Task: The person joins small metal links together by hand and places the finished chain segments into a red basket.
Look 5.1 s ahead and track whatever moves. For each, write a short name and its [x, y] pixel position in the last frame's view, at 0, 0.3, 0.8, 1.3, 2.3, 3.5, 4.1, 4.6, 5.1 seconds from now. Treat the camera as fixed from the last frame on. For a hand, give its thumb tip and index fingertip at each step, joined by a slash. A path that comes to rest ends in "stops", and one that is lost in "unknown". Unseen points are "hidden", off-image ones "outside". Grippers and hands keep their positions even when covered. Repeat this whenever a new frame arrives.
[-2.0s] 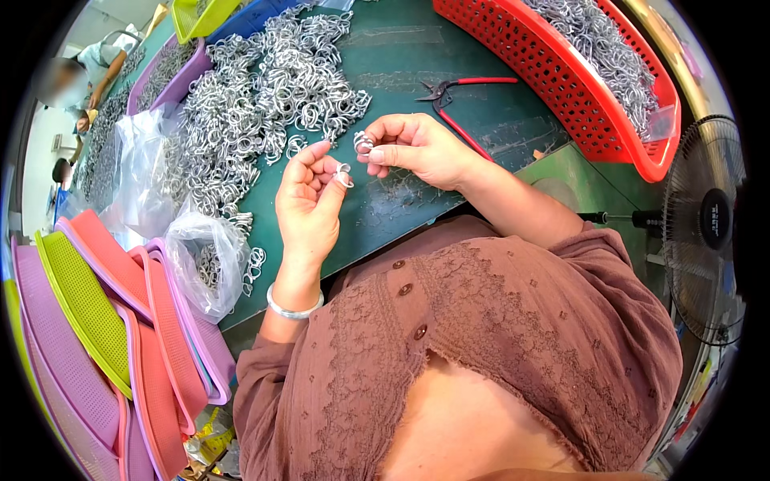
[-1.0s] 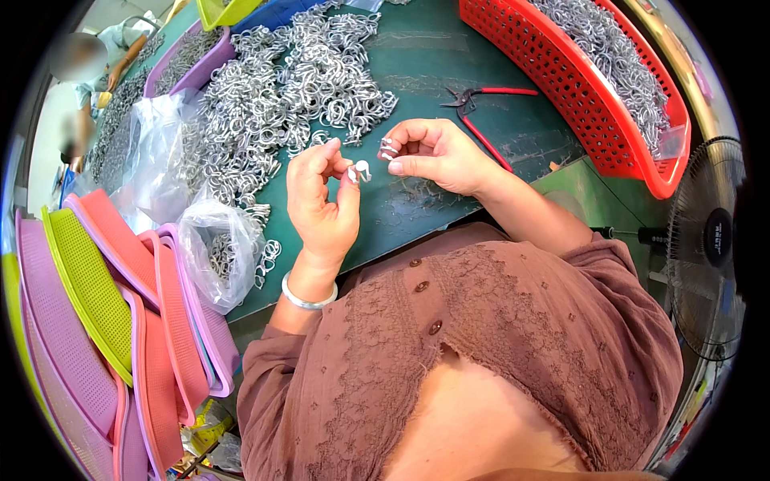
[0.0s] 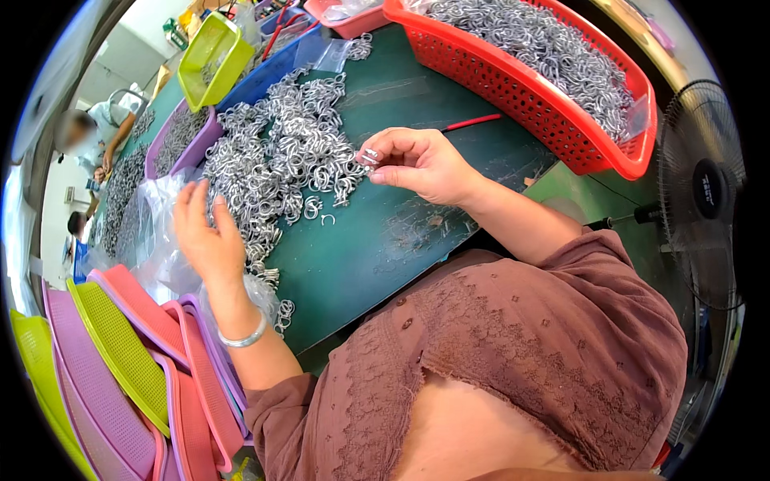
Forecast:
small silver link piece: [369, 158] [402, 147] hidden hidden hidden hidden hidden hidden hidden
left hand: [216, 199]/[202, 182] [278, 195]/[269, 180] [307, 165]/[285, 134] [294, 176]/[289, 157] [292, 171]/[298, 151] [364, 204]/[357, 190] [354, 213]/[351, 197] [368, 202]/[365, 194] [363, 205]/[353, 186]
right hand: [378, 178]/[370, 165] [413, 165]/[406, 150] [612, 37]/[610, 9] [360, 168]/[355, 141] [346, 152]/[336, 128] [384, 187]/[367, 166] [385, 184]/[370, 152] [383, 194]/[363, 161] [383, 193]/[372, 183]

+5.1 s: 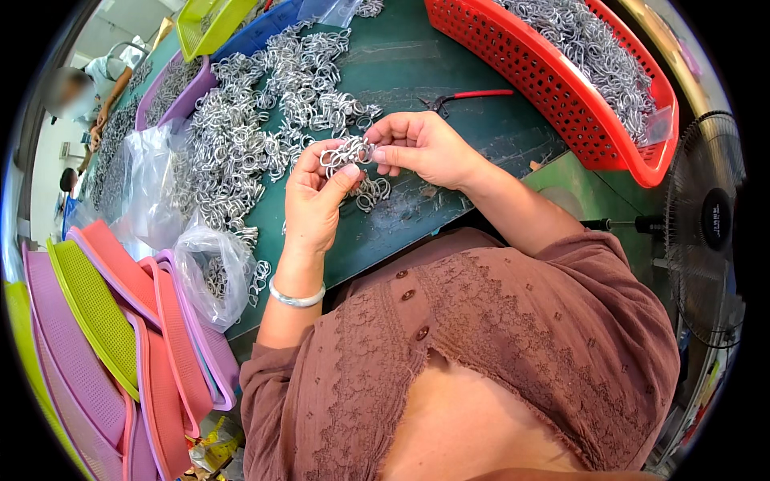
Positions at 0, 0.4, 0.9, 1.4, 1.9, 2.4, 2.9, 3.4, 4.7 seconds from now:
silver ring chain segment: [348, 154] [348, 158] [344, 157] [347, 155] [354, 154] [356, 149] [356, 153] [358, 150] [370, 150]
left hand: [353, 165]/[344, 144] [356, 171]/[344, 145] [351, 170]/[340, 143] [353, 170]/[346, 144] [364, 165]/[356, 138] [364, 159]/[355, 140] [364, 162]/[356, 143] [365, 160]/[354, 144] [371, 165]/[363, 153]
right hand: [377, 155]/[365, 143] [380, 150]/[373, 139] [380, 149]/[370, 116] [384, 151]/[372, 117] [378, 153]/[368, 137] [384, 147]/[374, 136] [383, 155]/[372, 140] [383, 150]/[371, 139] [390, 149]/[380, 135]

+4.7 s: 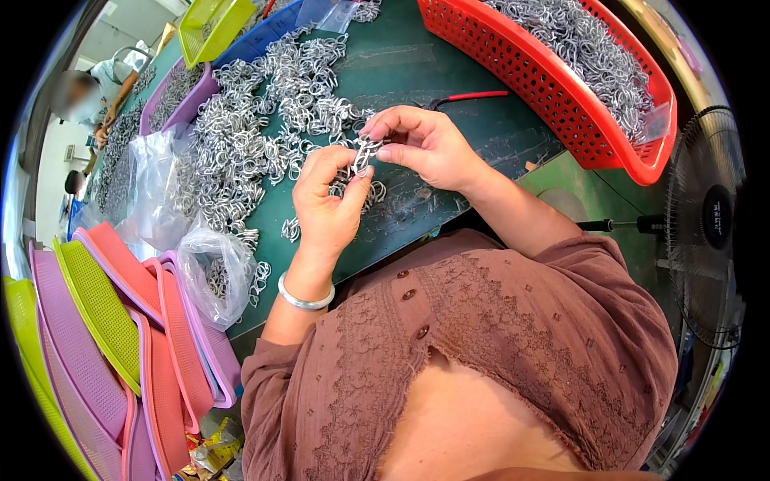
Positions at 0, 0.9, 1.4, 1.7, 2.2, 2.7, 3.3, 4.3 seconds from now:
left hand: [365, 169]/[357, 157] [351, 159]/[354, 149] [344, 159]/[350, 151] [350, 163]/[351, 149] [354, 171]/[353, 156] [353, 167]/[351, 154] stops
right hand: [383, 153]/[373, 139] [381, 137]/[369, 129] [382, 137]/[370, 124] [381, 142]/[366, 135] [383, 161]/[369, 146] [381, 152]/[369, 144] [380, 139]/[373, 145] [379, 142]/[375, 147]

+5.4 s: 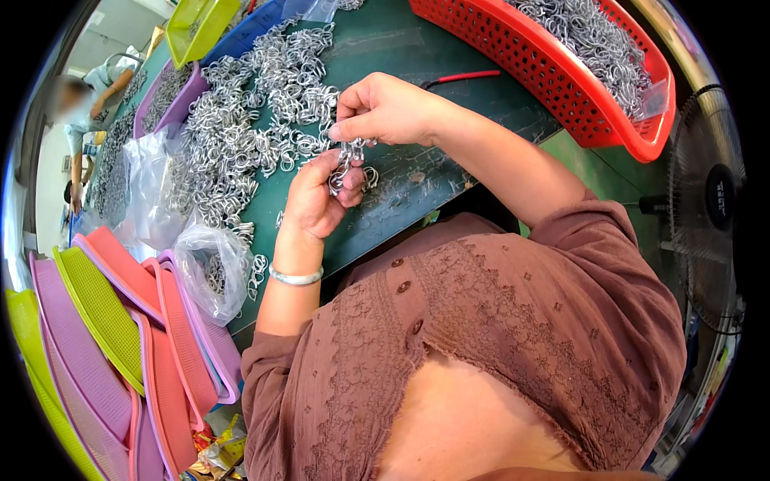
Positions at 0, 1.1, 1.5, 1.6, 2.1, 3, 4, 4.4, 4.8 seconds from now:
silver ring chain segment: [349, 159] [341, 156] [344, 156] [346, 150] [358, 139] [354, 151] [354, 150] [356, 144] [360, 142]
left hand: [338, 151]/[353, 160] [328, 147]/[348, 153] [328, 145]/[353, 152] [325, 144]/[357, 148] [327, 148]/[362, 141] [332, 147]/[368, 146] [334, 144]/[362, 147] [336, 139]/[367, 145] [343, 135]/[373, 143]
right hand: [331, 137]/[345, 137] [331, 134]/[339, 131] [332, 133]/[340, 130] [338, 123]/[344, 121] [363, 109]/[361, 115] [366, 147]/[354, 138] [373, 144]/[358, 138] [375, 141]/[360, 136] [378, 139]/[360, 130]

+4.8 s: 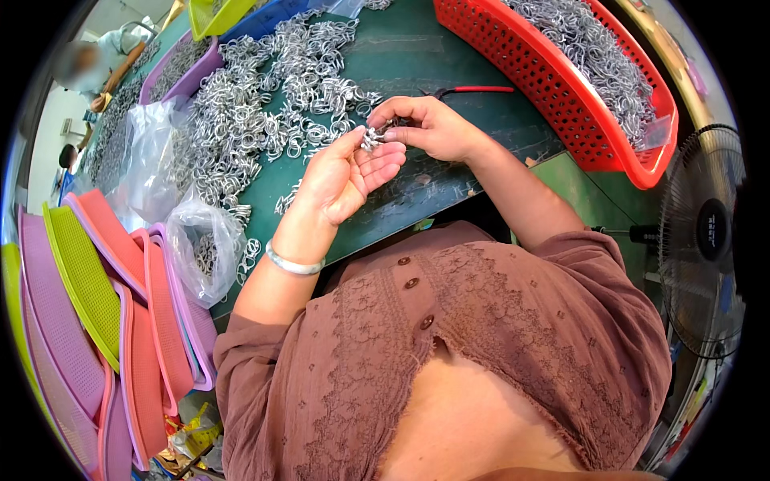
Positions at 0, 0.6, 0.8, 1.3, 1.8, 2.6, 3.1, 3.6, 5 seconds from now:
silver ring chain segment: [373, 137] [380, 136] [379, 139] [380, 146] [385, 153] [368, 158] [353, 153] [339, 150] [338, 132]
left hand: [357, 128]/[385, 140] [371, 142]/[371, 140] [375, 148]/[372, 144] [376, 153]/[374, 148] [366, 145]/[374, 143] [359, 145]/[377, 144] [348, 149]/[354, 144] [338, 140]/[339, 136] [342, 131]/[344, 129]
right hand: [391, 136]/[374, 125] [399, 133]/[384, 111] [400, 127]/[388, 120] [394, 137]/[396, 132] [390, 131]/[390, 127] [380, 134]/[379, 134] [357, 136]/[349, 126] [346, 128]/[330, 119] [348, 115]/[346, 110]

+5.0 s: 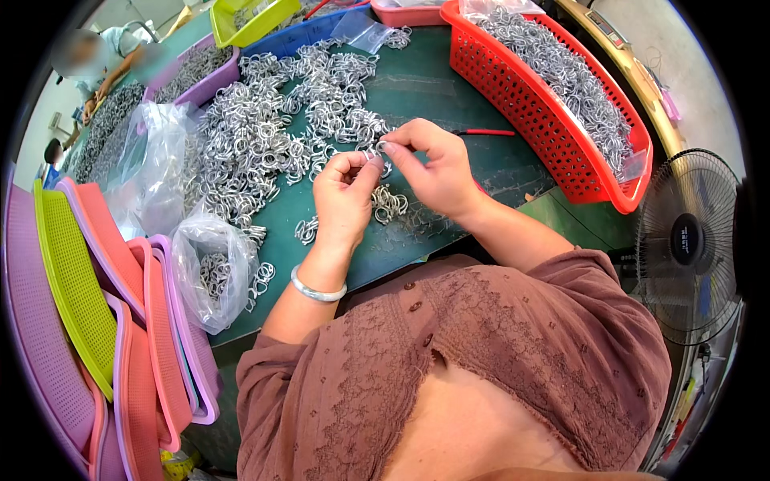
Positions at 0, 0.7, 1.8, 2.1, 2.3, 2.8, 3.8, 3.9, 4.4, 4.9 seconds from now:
silver ring chain segment: [374, 161] [375, 175] [403, 161] [562, 86] [649, 118] hidden hidden hidden hidden hidden
small bunch of silver rings: [389, 204] [389, 204] [389, 204] [389, 204] [389, 204] [389, 204] [389, 204] [389, 204] [399, 191] [400, 162]
single silver ring: [384, 147] [350, 138] hidden hidden hidden hidden hidden hidden hidden hidden
left hand: [374, 161]/[375, 159] [374, 172]/[376, 172] [399, 139]/[399, 138] [572, 68]/[569, 72] [647, 86]/[637, 87] [487, 77]/[488, 72] [333, 165]/[332, 153] [335, 164]/[334, 150] [364, 205]/[371, 165] [388, 171]/[385, 158]
right hand: [390, 145]/[387, 141] [350, 134]/[348, 137] [455, 195]/[445, 188] [472, 219]/[462, 208] [478, 221]/[469, 208] [476, 223]/[467, 212] [396, 99]/[399, 94] [399, 111]/[404, 104] [405, 204]/[401, 181] [406, 169]/[399, 152]

